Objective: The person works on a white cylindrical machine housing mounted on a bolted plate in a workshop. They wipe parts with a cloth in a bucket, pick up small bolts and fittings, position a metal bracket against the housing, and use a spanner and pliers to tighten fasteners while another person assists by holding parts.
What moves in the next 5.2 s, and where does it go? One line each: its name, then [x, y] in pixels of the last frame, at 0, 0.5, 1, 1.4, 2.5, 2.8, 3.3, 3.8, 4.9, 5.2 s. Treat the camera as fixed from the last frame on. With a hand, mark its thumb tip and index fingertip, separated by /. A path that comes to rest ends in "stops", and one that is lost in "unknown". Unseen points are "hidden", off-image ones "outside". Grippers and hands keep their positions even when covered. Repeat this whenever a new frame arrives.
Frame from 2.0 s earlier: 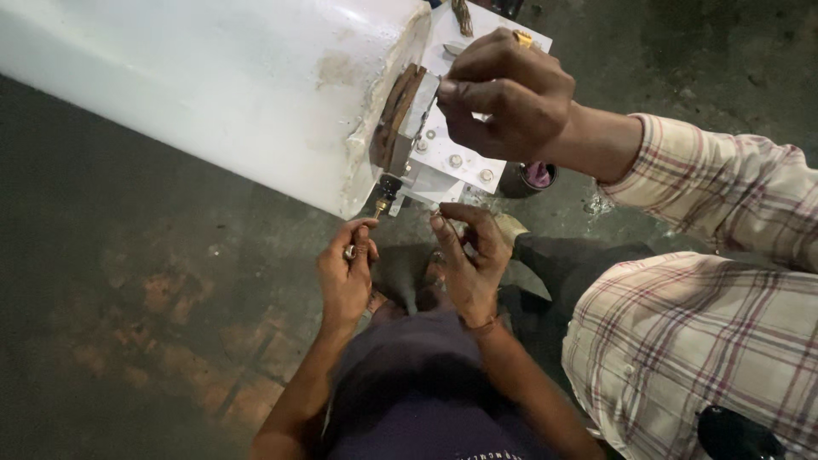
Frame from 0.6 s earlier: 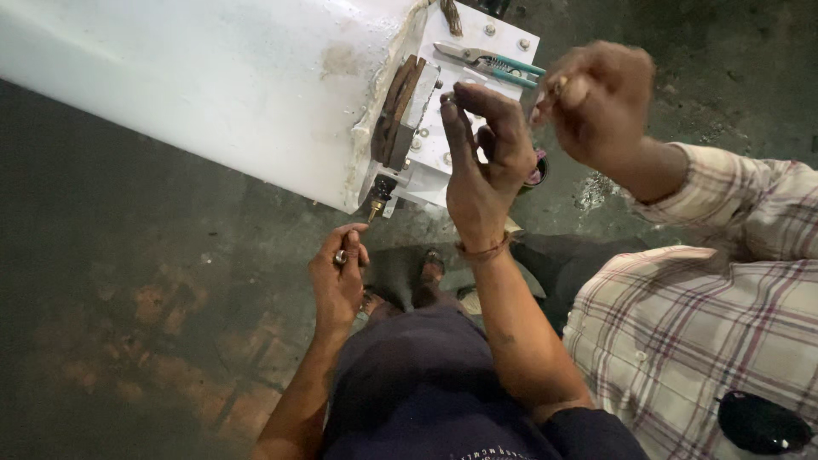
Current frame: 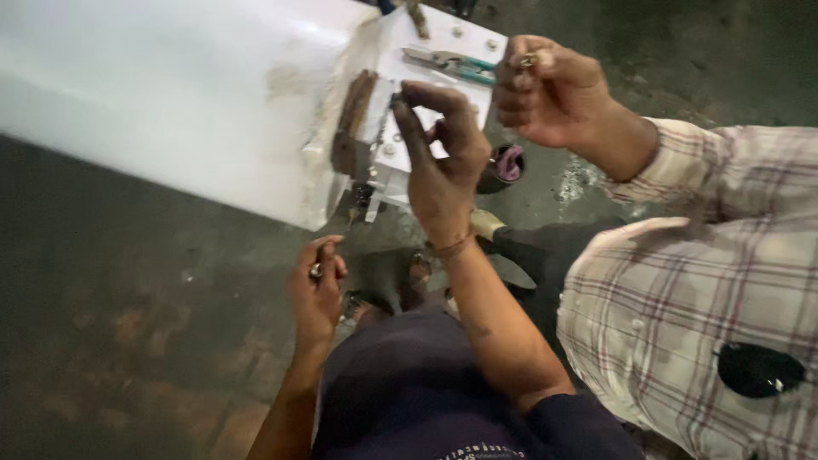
steel offset ring spanner: [317, 272] [310, 271] [305, 303] [298, 328] [300, 348] [278, 331] [284, 303] [309, 302] [322, 299] [314, 307]
small steel bolt: [397, 97] [375, 92] [425, 122] stops
tubular steel socket: hidden hidden [435, 127] hidden hidden hidden [467, 228] hidden [454, 161] [460, 165]
left hand: [330, 245]/[340, 239] [323, 244]/[332, 238] [316, 275]/[326, 270] [304, 299]/[312, 294] [303, 326]/[309, 337] [281, 304]/[286, 314] [300, 275]/[304, 288] [326, 276]/[332, 277] [335, 276]/[344, 272] [327, 284]/[336, 279]
right hand: [399, 105]/[407, 88] [376, 97]/[382, 86] [420, 195]/[426, 189] [397, 135]/[401, 107] [456, 143]/[448, 124] [466, 188]/[462, 182] [470, 237]/[463, 229] [461, 198]/[462, 195] [445, 156]/[450, 153] [448, 158]/[454, 153]

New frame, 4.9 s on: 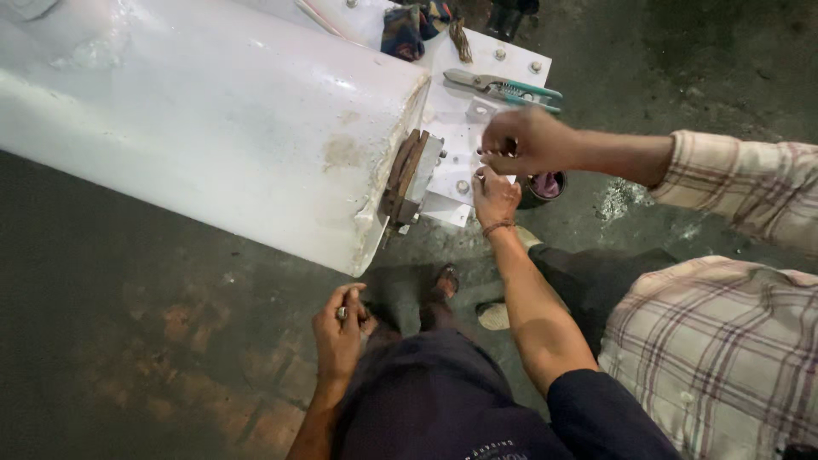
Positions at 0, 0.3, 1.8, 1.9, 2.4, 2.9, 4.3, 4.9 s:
steel offset ring spanner: [343, 313] [335, 320] [363, 298] [361, 302] [370, 288] [364, 284] [398, 283] [379, 297]
tubular steel socket: [482, 180] [487, 185] [477, 155] [477, 155] [477, 155] [477, 155] [477, 155] hidden
small metal washer: [492, 156] [492, 156] [492, 156] [496, 162] [493, 162] [460, 167] hidden hidden
left hand: [356, 292]/[365, 287] [348, 299]/[358, 294] [387, 274]/[390, 275] [383, 279]/[386, 280] [388, 268]/[391, 268] [382, 265]/[384, 265] [424, 252]/[432, 252] [402, 262]/[406, 252]
right hand: [473, 175]/[478, 172] [475, 178]/[481, 174] [497, 162]/[507, 153] [493, 161]/[503, 151] [487, 164]/[500, 154] [469, 168]/[480, 158] [438, 257]/[440, 247] [460, 170]/[465, 157]

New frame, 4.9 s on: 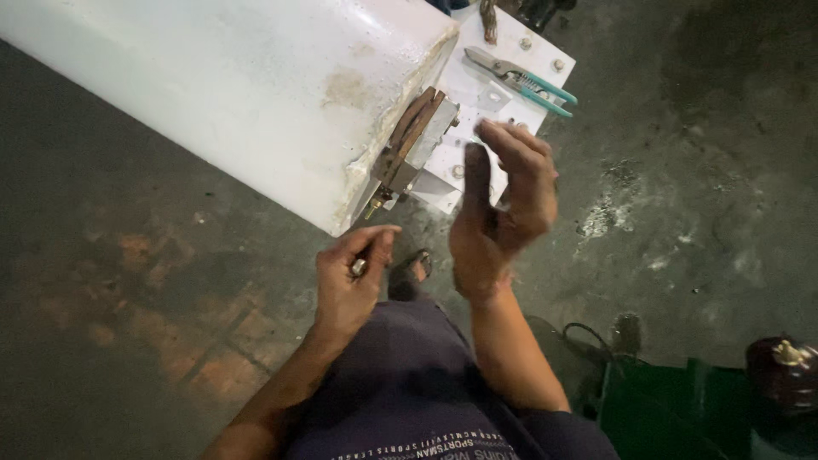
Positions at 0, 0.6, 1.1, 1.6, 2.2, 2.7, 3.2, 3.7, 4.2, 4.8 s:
steel offset ring spanner: [359, 267] [344, 273] [350, 263] [336, 263] [335, 260] [338, 261] [339, 265] [339, 265] stops
small steel bolt: [455, 123] [461, 125] [467, 125] [475, 127] hidden hidden hidden [472, 129] [477, 132] [480, 132]
left hand: [389, 235]/[396, 227] [374, 244]/[379, 240] [379, 238]/[387, 236] [363, 239]/[371, 235] [361, 236]/[371, 233] [365, 236]/[373, 232] [365, 241]/[373, 236] [367, 240]/[375, 239] [360, 239]/[368, 235] [360, 238]/[367, 238]
right hand: [474, 151]/[483, 138] [469, 131]/[475, 121] [482, 127]/[485, 120] [491, 131]/[492, 126] [503, 128]/[503, 133] [505, 125]/[503, 131] [501, 123]/[486, 146] [482, 140]/[486, 132] [486, 144]/[494, 130] [490, 142]/[494, 128]

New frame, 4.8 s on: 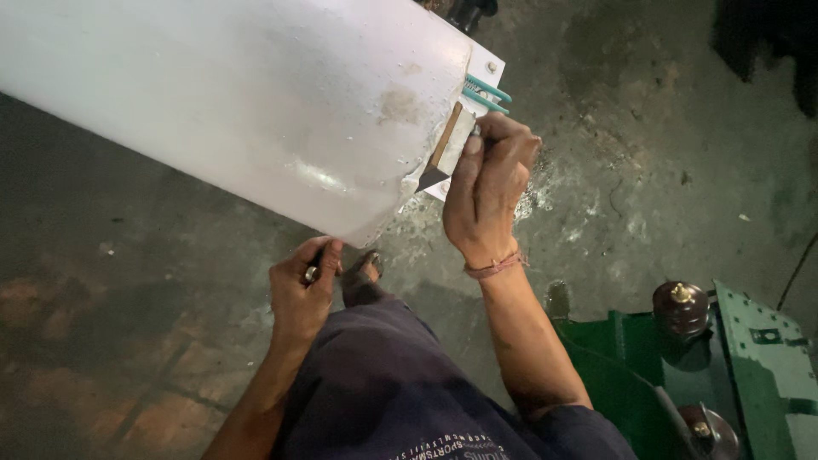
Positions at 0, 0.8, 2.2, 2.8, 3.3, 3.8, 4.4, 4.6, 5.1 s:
steel offset ring spanner: [311, 273] [311, 275] [325, 271] [331, 261] [351, 275] [500, 200] [471, 153] [456, 144] [458, 142]
small steel bolt: [476, 130] [490, 124] [480, 124] [456, 127] [433, 129] [433, 129] [420, 118] [420, 113] [417, 107]
left hand: [338, 244]/[342, 244] [335, 247]/[340, 241] [350, 245]/[356, 242] [350, 249]/[337, 267] [379, 246]/[389, 248] [417, 157]/[442, 120] [400, 149]/[424, 128] [403, 142]/[420, 122] [415, 165]/[398, 143]
right hand: [477, 140]/[480, 126] [494, 133]/[494, 122] [488, 127]/[488, 115] [481, 105]/[437, 136] [410, 262]/[397, 256] [500, 204]/[508, 221] [475, 157]/[476, 179] [456, 151]/[455, 165] [464, 152]/[466, 170]

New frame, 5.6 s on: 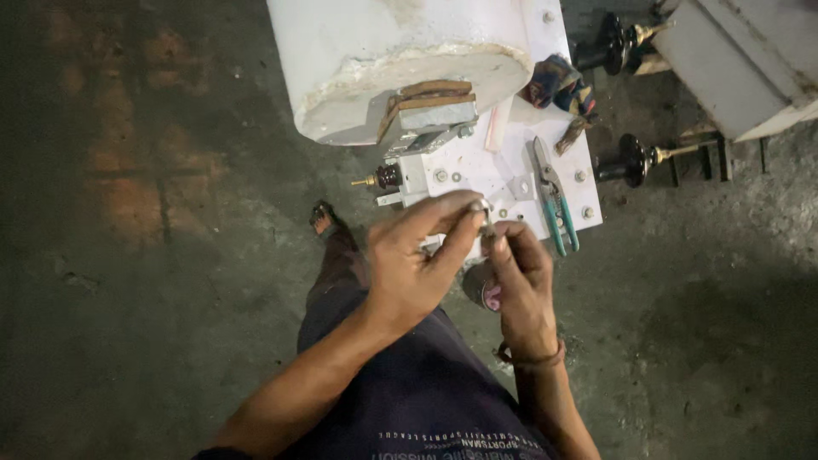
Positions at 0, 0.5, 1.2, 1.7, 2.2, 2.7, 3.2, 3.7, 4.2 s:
steel offset ring spanner: [491, 238] [611, 185] [577, 181] [505, 167] [627, 198] [612, 197] [518, 179] [619, 202] [633, 179]
small steel bolt: [468, 130] [456, 137] [458, 136] [461, 141] [454, 135] [451, 136] [452, 142] [452, 148] [440, 130]
left hand: [474, 218]/[472, 193] [457, 168]/[443, 146] [462, 174]/[443, 162] [465, 165]/[449, 150] [464, 177]/[445, 152] [460, 194]/[440, 170] [460, 187]/[454, 156] [454, 175]/[439, 162] [465, 171]/[446, 162]
right hand: [495, 241]/[487, 240] [539, 186]/[593, 176] [523, 194]/[569, 183] [487, 164]/[498, 177] [552, 202]/[581, 205] [521, 210]/[588, 200] [492, 186]/[525, 185] [524, 192]/[585, 190] [562, 200]/[614, 170]

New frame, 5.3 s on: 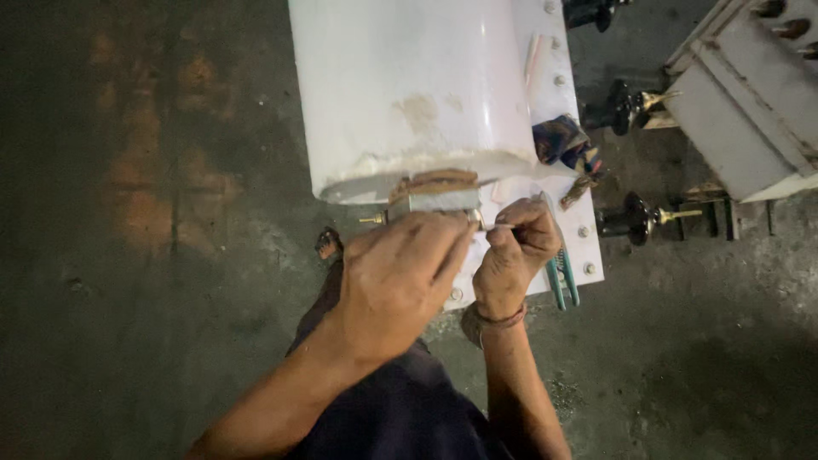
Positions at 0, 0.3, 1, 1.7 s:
steel offset ring spanner: [511, 226] [612, 265] [622, 250] [507, 231]
small steel bolt: [474, 217] [474, 227] [477, 235] [476, 214]
right hand: [493, 228]/[500, 230] [518, 255]/[584, 248] [547, 263]/[617, 243] [499, 232]/[508, 234]

